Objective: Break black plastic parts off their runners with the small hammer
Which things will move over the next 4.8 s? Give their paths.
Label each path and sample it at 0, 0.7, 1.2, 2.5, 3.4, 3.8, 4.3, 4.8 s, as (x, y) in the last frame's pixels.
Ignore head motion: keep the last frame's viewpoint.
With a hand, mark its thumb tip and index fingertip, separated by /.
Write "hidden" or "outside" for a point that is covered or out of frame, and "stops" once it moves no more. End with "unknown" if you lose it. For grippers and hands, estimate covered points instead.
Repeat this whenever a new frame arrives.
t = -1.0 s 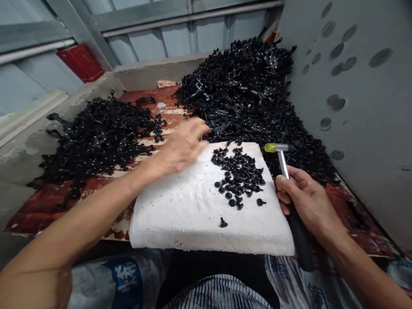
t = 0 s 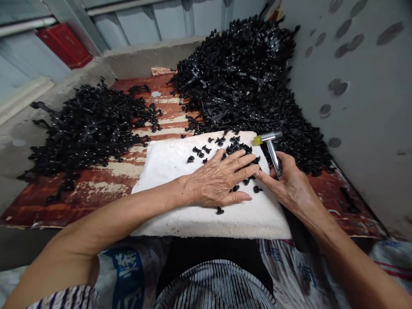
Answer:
batch of small black plastic parts: (236, 160) (232, 165) (230, 166) (227, 166) (222, 167) (223, 168) (222, 165) (232, 162)
left hand: (246, 200)/(255, 167) (212, 199)/(220, 174) (193, 202)/(197, 170) (193, 229)/(196, 185) (170, 222)/(174, 190) (205, 242)/(211, 213) (215, 207)/(219, 209) (237, 184)/(238, 181)
right hand: (253, 169)/(266, 156) (253, 170)/(268, 159) (253, 170)/(268, 159) (253, 172)/(267, 159) (251, 172)/(266, 166) (252, 172)/(267, 160) stops

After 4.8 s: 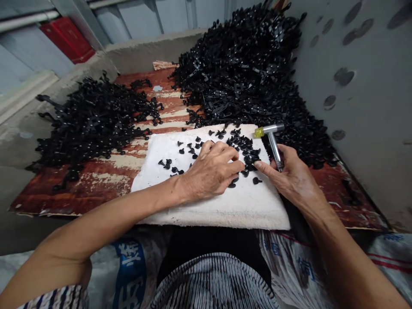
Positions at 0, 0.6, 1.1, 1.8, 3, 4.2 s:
batch of small black plastic parts: (232, 154) (229, 163) (228, 163) (230, 163) (226, 160) (226, 160)
left hand: (235, 174)/(237, 172) (246, 149)/(254, 142) (236, 143)/(251, 145) (232, 141)/(242, 147) (164, 162)/(169, 162) (159, 159)/(163, 160)
right hand: (255, 161)/(267, 150) (266, 154)/(267, 147) (264, 156)/(267, 148) (265, 156)/(268, 147) (260, 159)/(268, 151) (260, 158)/(269, 150)

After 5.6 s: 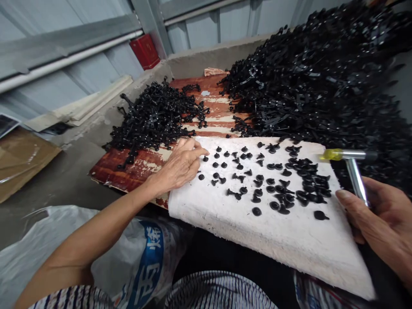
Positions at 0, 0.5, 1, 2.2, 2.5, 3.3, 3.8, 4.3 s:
left hand: (196, 160)/(207, 158) (191, 170)/(195, 172) (198, 179)/(205, 176) (216, 184)/(230, 182) (221, 178)/(232, 176) (227, 187)/(240, 182) (243, 173)/(241, 180) (244, 170)/(243, 174)

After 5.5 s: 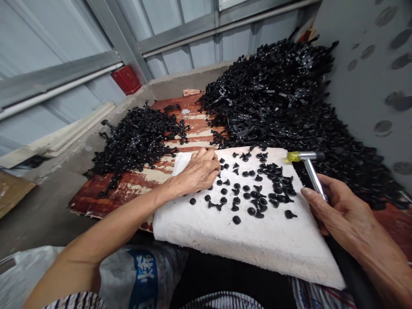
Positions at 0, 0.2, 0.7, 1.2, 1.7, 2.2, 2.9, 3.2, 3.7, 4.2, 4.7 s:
small hammer with yellow tip: (324, 198) (323, 197) (324, 197) (321, 196) (324, 197) (324, 194) (346, 201) (348, 204) (354, 201) (387, 211) outside
black plastic runner: hidden hidden hidden hidden hidden hidden hidden hidden (249, 118) (296, 96) (373, 208)
left hand: (216, 170)/(216, 175) (216, 169)/(217, 175) (209, 164)/(212, 166) (209, 157)/(212, 161) (218, 163)/(218, 168) (235, 144)/(238, 140) (240, 113)/(243, 113) (247, 146)/(252, 139) (232, 129)/(241, 132) (277, 102)/(274, 100) (357, 217)/(329, 203)
right hand: (299, 188)/(305, 176) (299, 189)/(305, 176) (300, 189)/(304, 176) (302, 188)/(305, 178) (300, 188)/(303, 177) (303, 185)/(303, 177) (336, 185)/(319, 180) (339, 188)/(324, 190) (343, 189)/(330, 204) (382, 184)/(350, 201) outside

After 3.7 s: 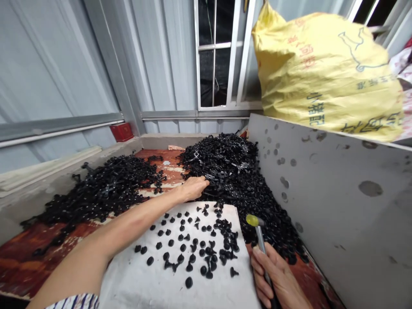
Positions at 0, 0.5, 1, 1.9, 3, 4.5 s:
small hammer with yellow tip: (263, 253) (273, 259) (301, 296) (283, 290) (266, 293) (251, 268)
black plastic runner: (210, 180) (229, 176) (263, 257) (246, 260) (119, 281) (121, 269)
left hand: (198, 188)/(205, 190) (220, 177)/(218, 176) (256, 265)/(244, 254) (271, 266)/(252, 258) (135, 269)/(120, 284) (130, 254)/(120, 268)
right hand: (252, 242)/(256, 258) (263, 239)/(262, 254) (290, 254)/(282, 233) (267, 241)/(255, 232) (249, 262)/(250, 254) (239, 258)/(242, 253)

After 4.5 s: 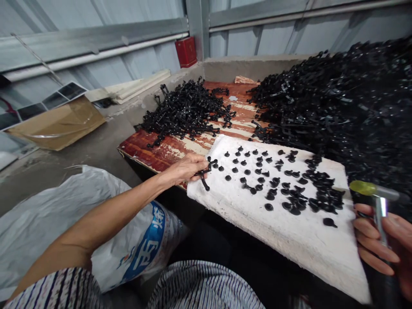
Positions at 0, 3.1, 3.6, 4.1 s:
small hammer with yellow tip: (382, 232) hidden (397, 238) outside
black plastic runner: (205, 173) (204, 171) (214, 165) (267, 234)
left hand: (210, 165)/(205, 171) (214, 164)/(206, 171) (232, 157)/(213, 168) (306, 231)/(254, 226)

